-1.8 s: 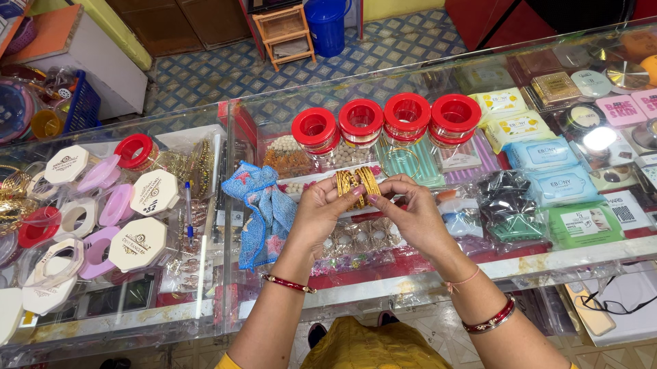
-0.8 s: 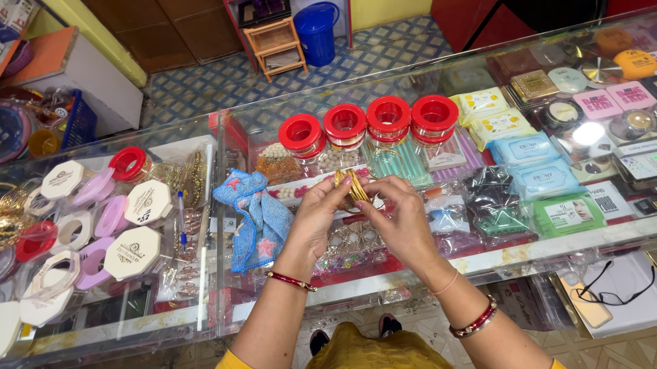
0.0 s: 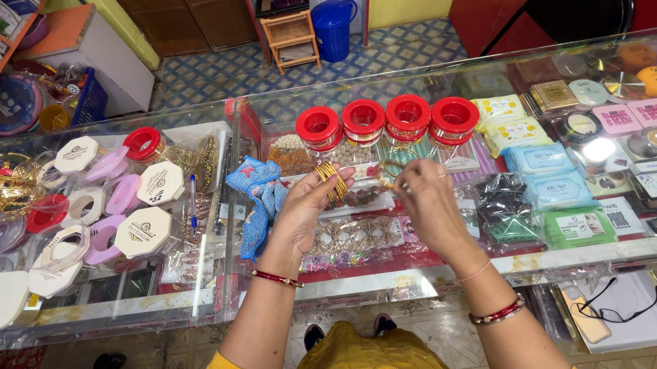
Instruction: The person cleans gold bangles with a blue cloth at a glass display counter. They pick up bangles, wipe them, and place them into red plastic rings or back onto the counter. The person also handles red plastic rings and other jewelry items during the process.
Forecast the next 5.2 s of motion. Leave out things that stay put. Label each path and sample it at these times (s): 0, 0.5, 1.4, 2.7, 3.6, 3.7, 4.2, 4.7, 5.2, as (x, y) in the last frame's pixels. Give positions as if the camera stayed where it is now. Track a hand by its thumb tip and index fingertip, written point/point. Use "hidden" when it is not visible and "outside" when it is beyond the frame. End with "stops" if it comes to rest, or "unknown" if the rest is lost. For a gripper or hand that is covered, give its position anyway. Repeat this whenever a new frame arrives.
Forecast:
stack of thin gold bangles: (332, 181) (346, 184) (338, 192) (275, 206) (295, 201) (295, 197) (299, 196) (300, 194) (302, 184)
pair of gold bangles: (391, 175) (412, 165) (411, 170) stops
blue cloth with pink stars: (260, 201) (260, 201) (260, 201) (250, 179) (270, 168) (272, 171) (272, 169) (276, 164) (279, 161)
left hand: (333, 174)/(341, 168) (327, 168)/(355, 168) (338, 192)/(327, 170) (283, 193)/(282, 179) (307, 197)/(295, 168) (306, 205)/(285, 156) (308, 204)/(257, 140) (312, 203)/(261, 136) (313, 192)/(262, 130)
right hand: (395, 193)/(399, 186) (409, 186)/(412, 165) (328, 219)/(327, 168) (296, 190)/(267, 160) (306, 183)/(286, 168) (305, 185)/(289, 166) (298, 187)/(289, 168) (302, 182)/(291, 163) (304, 178)/(292, 156)

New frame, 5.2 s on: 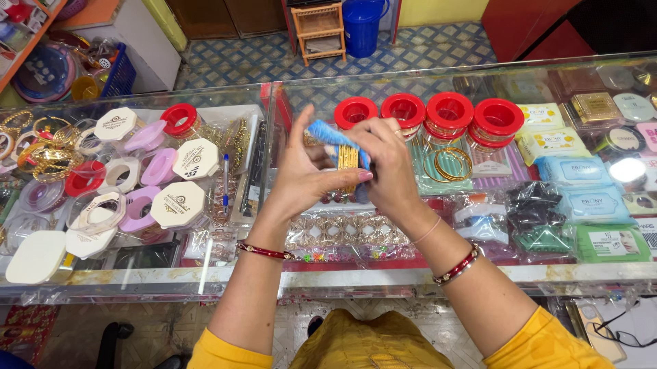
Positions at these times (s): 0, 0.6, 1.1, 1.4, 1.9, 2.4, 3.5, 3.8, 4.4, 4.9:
stack of thin gold bangles: (347, 167) (341, 160) (341, 170) (339, 172) (346, 173) (349, 173) (351, 154) (347, 153) (356, 145) (355, 141)
blue cloth with pink stars: (335, 139) (343, 147) (340, 150) (335, 149) (341, 150) (343, 151) (345, 182) (340, 140) (351, 155) (349, 166)
left hand: (360, 175)/(311, 111) (353, 179)/(309, 122) (356, 176)/(303, 119) (351, 174)/(303, 122) (360, 191)/(309, 117) (367, 190)/(310, 115) (338, 148)/(325, 121) (340, 145)/(345, 163) (349, 149)/(354, 169) (348, 148)/(357, 166)

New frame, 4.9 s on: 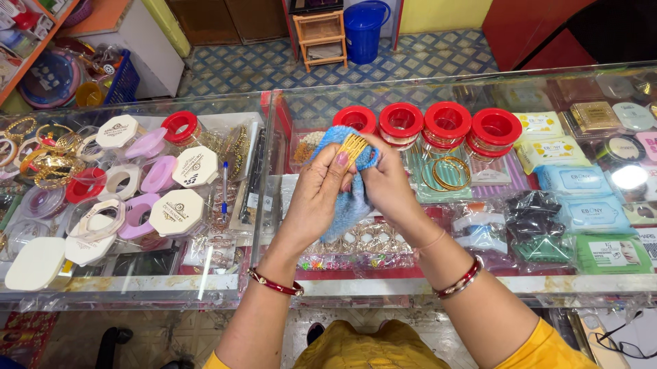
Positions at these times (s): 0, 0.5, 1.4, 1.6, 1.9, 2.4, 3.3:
stack of thin gold bangles: (352, 150) (354, 147) (354, 157) (352, 164) (315, 168) (314, 149) (309, 161)
blue cloth with pink stars: (347, 174) (350, 173) (350, 172) (347, 207) (385, 185) (338, 170) (356, 186)
left hand: (345, 156)/(354, 175) (351, 159)/(359, 172) (350, 166)/(356, 182) (344, 170)/(352, 185) (305, 156)/(328, 159) (276, 145)/(329, 147) (307, 145)/(324, 140)
right hand: (351, 160)/(340, 141) (353, 160)/(337, 143) (359, 160)/(350, 143) (347, 174)/(340, 179) (392, 174)/(384, 153) (352, 209)/(327, 176) (362, 188)/(359, 162)

